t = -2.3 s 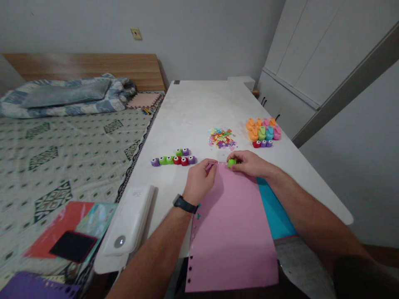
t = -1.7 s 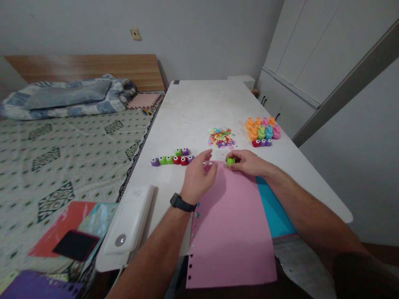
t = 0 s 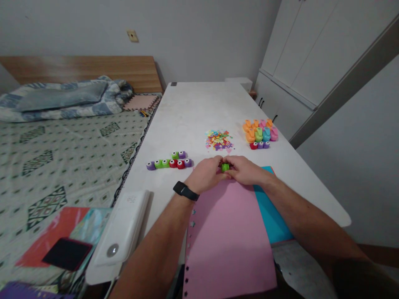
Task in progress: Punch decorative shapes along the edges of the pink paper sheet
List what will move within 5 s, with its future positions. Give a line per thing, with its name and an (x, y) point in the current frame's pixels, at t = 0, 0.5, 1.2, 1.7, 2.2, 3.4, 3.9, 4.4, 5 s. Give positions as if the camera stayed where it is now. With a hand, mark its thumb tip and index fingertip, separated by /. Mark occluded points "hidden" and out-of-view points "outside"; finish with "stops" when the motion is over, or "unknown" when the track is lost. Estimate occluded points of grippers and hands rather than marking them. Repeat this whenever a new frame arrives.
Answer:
green one-eyed craft punch: (225, 168) (225, 168) (227, 162) (231, 154) (229, 153) (271, 144) stops
left hand: (229, 176)/(226, 166) (228, 176)/(224, 168) (216, 170)/(215, 165) (213, 171)/(214, 167) (211, 173)/(213, 169) (207, 175)/(211, 167) stops
right hand: (228, 172)/(224, 170) (226, 174)/(222, 169) (227, 167)/(223, 160) (232, 148)/(228, 152) (229, 149)/(227, 152) (271, 143)/(271, 140) (271, 143)/(272, 139) (275, 139)/(279, 135) (280, 136)/(286, 130)

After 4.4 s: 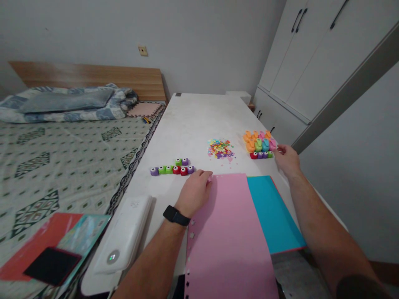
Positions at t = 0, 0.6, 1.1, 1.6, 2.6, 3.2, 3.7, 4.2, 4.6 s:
green one-eyed craft punch: (178, 162) (178, 162) (178, 162) (178, 162) (226, 166) (228, 173) (226, 177) stops
right hand: (274, 150)/(278, 146) (278, 148)/(284, 141) (222, 152)/(222, 144) (181, 161)/(182, 156) (227, 173)/(222, 162) (231, 181)/(223, 170) (229, 184)/(221, 174) (228, 183)/(220, 174) (229, 183)/(223, 175)

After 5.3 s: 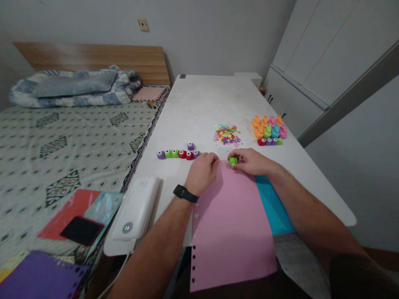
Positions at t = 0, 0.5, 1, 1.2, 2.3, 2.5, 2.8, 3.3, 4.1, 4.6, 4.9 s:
green one-eyed craft punch: (233, 161) (233, 161) (233, 161) (232, 162) (232, 162) (232, 161) (233, 159) (236, 148) (237, 144) (240, 143) (243, 140)
left hand: (217, 161)/(219, 163) (219, 161)/(218, 159) (241, 169)/(232, 158) (238, 169)/(231, 159) (233, 170)/(230, 160) (235, 169)/(232, 158) (229, 166)/(224, 158) (224, 162)/(224, 160) stops
right hand: (234, 167)/(229, 162) (234, 167)/(229, 163) (237, 166)/(230, 163) (236, 166)/(229, 164) (233, 165)/(230, 164) (234, 166)/(231, 163) (233, 165)/(229, 158) (237, 146)/(234, 148) (239, 140)/(237, 144) (241, 138)/(238, 143) (244, 137)/(241, 139)

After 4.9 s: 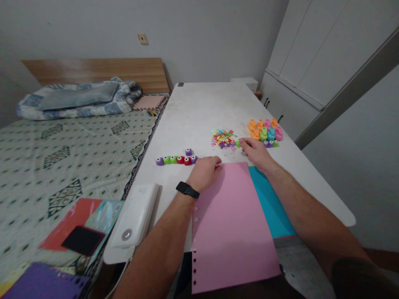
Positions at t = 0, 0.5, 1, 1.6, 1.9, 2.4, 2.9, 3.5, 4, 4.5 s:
green one-eyed craft punch: (238, 144) (248, 136) (288, 138) (281, 142) stops
right hand: (239, 141)/(237, 143) (251, 133)/(255, 134) (292, 137)/(292, 136) (283, 141)/(283, 139) (285, 139)/(284, 139) (284, 142)/(282, 139) (289, 141)/(288, 137) (292, 140)/(292, 136) (295, 140)/(296, 135) (233, 141)/(233, 133)

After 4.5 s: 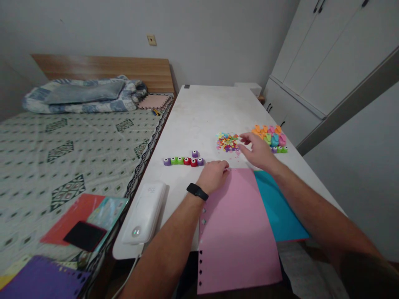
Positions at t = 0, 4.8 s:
right hand: (240, 146)/(240, 138) (200, 181)/(189, 171)

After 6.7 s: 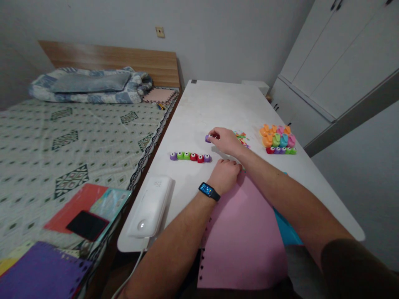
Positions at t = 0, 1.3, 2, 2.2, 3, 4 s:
pink paper sheet: (241, 224) (247, 218) stops
purple one-eyed craft punch: (208, 139) (252, 160) (252, 161) (252, 161) (252, 162) (252, 165)
right hand: (208, 138)/(209, 138) (250, 164)/(249, 155) (252, 166)/(249, 157) (252, 166)/(249, 158) (252, 167)/(250, 158) (251, 171)/(247, 161)

